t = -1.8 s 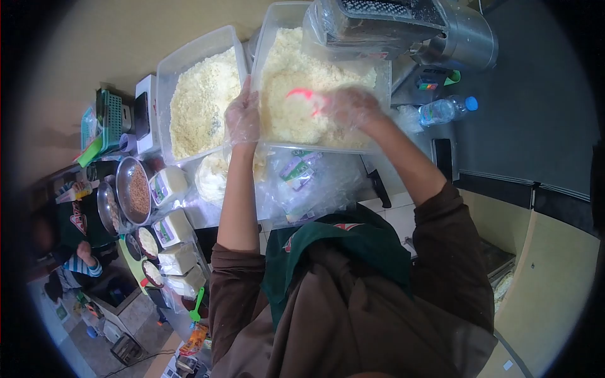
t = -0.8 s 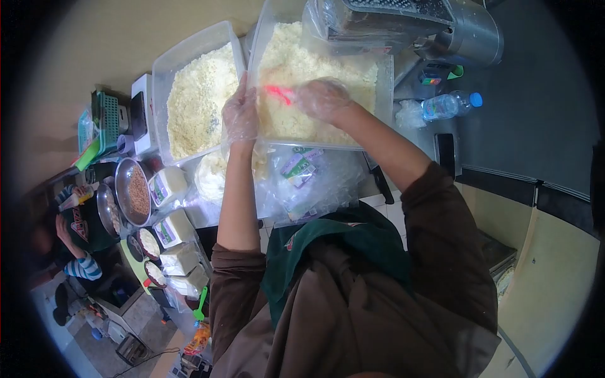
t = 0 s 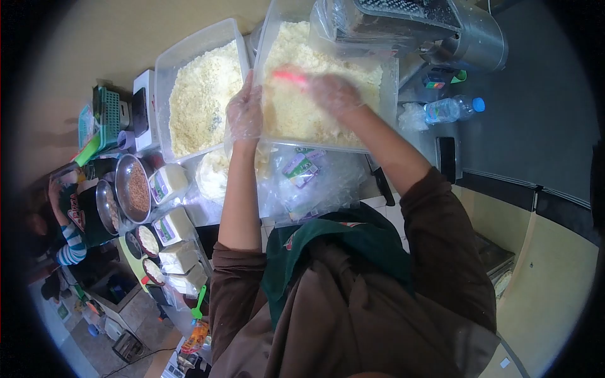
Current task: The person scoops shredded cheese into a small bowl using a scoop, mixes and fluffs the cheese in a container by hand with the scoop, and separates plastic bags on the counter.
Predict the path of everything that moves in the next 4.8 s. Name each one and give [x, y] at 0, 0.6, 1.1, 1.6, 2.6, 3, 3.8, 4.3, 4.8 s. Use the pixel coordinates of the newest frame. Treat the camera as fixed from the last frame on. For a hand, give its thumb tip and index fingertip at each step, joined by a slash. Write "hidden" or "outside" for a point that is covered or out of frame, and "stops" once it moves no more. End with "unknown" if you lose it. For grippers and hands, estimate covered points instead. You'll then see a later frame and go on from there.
pink plastic scoop: [288, 77] [320, 80] [354, 91] [325, 83] [358, 106] [368, 134] [357, 124] [330, 119] [309, 126]
clear plastic tub of shredded cheese: [325, 79] [324, 80] [317, 81] [314, 82] [314, 79] [314, 79] [320, 81] [319, 90] [323, 91]
right hand: [313, 90]/[318, 87] [348, 93]/[344, 86] [368, 108]/[368, 103] [347, 95]/[351, 89] [369, 104]/[368, 97] [371, 115]/[372, 109] [368, 120]/[363, 115] [358, 113]/[348, 108] [341, 119]/[336, 115]

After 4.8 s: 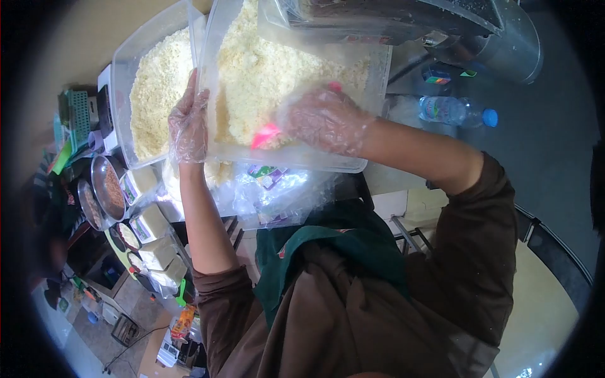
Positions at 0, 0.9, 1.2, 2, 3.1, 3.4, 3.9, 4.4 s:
pink plastic scoop: [266, 135] [302, 134] [249, 108] [272, 80] [248, 87] [239, 55] [251, 65] [272, 65]
clear plastic tub of shredded cheese: [288, 85] [286, 85] [285, 87] [282, 83] [275, 70] stops
right hand: [307, 126]/[301, 120] [316, 125]/[318, 121] [287, 109]/[286, 103] [285, 93]/[290, 86] [265, 92]/[267, 75] [255, 80]/[270, 71] [274, 81]/[277, 74] [273, 80]/[296, 80]

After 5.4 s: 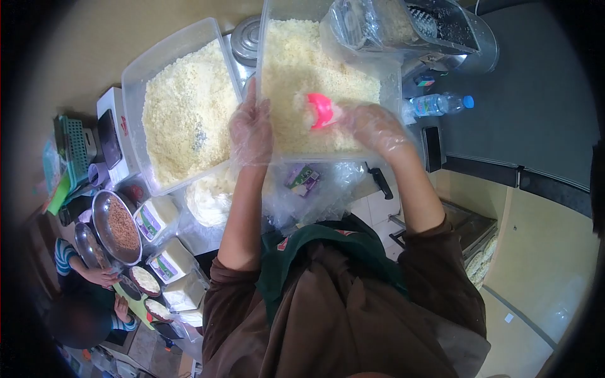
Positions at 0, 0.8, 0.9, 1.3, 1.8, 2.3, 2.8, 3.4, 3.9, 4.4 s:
pink plastic scoop: [320, 110] [340, 100] [324, 98] [350, 92] [354, 85] [350, 86] [349, 86] [349, 94] stops
plastic bag of cheese chunks: [213, 197] [213, 197] [213, 197] [213, 197] [213, 197] [213, 197] [213, 197] [231, 190] [223, 191] [205, 205]
left hand: [265, 101]/[251, 80] [265, 103]/[253, 83] [265, 102]/[253, 82] [266, 104]/[249, 84] [309, 106]/[299, 101] [315, 94]/[309, 81] [292, 178]/[282, 173] [264, 207]/[239, 199] [262, 208]/[265, 210] [199, 244]/[207, 252]
right hand: [348, 115]/[353, 118] [365, 121]/[370, 118] [357, 114]/[362, 113] [369, 115]/[369, 108] [383, 117]/[385, 98] [380, 116]/[380, 97] [379, 113]/[379, 96] [291, 182]/[282, 176] [256, 196]/[250, 186] [221, 206]/[204, 204]

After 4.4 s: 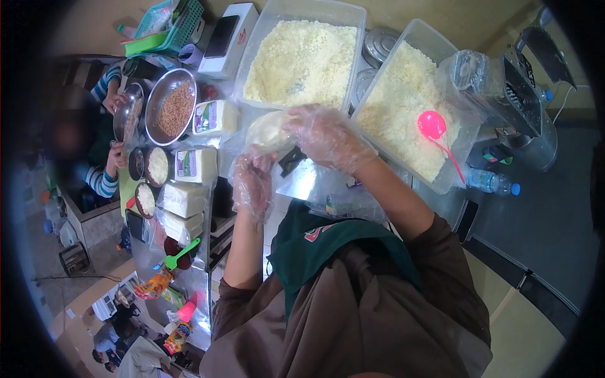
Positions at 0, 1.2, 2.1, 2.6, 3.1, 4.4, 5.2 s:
pink plastic scoop: [433, 127] [433, 127] [414, 106] [445, 122] [444, 120] hidden [407, 99]
left hand: [252, 151]/[255, 161] [311, 165]/[328, 166] [369, 96]/[375, 68] [367, 94]/[378, 66] [367, 96]/[375, 67] stops
right hand: [300, 132]/[288, 121] [371, 111]/[365, 98] [423, 131]/[423, 129] [451, 140]/[453, 140] [440, 143]/[444, 144] [391, 146]/[396, 149] [416, 127]/[421, 117]

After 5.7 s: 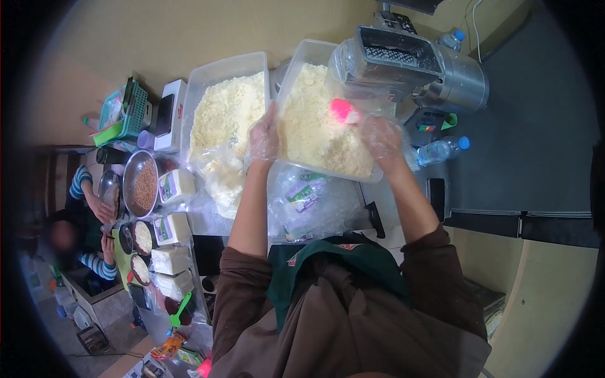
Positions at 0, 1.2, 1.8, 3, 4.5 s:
pink plastic scoop: [342, 111] [341, 145] [331, 117] [305, 110] [315, 132]
right hand: [351, 130]/[355, 126] [358, 155]/[360, 155] [340, 134]/[346, 130] [321, 121]/[320, 116] [332, 138]/[339, 144]

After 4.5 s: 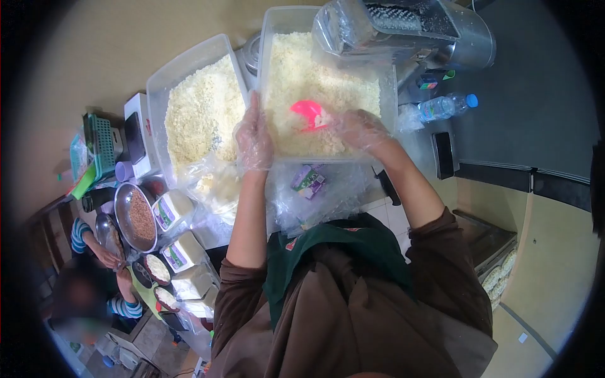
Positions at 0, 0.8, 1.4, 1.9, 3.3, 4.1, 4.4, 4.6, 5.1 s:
pink plastic scoop: [309, 114] [343, 108] [328, 123] [317, 136] [315, 90] [290, 73] [368, 85] [325, 83] [304, 82]
clear plastic tub of shredded cheese: [323, 90] [324, 91] [325, 90] [324, 88] [313, 81] [310, 80] [304, 81] stops
right hand: [332, 118]/[339, 122] [361, 113]/[365, 112] [349, 136]/[352, 135] [351, 131]/[357, 133] [337, 99]/[343, 100] [307, 86]/[315, 71] [365, 96]/[368, 89] [343, 101]/[348, 99] [326, 94]/[332, 85]

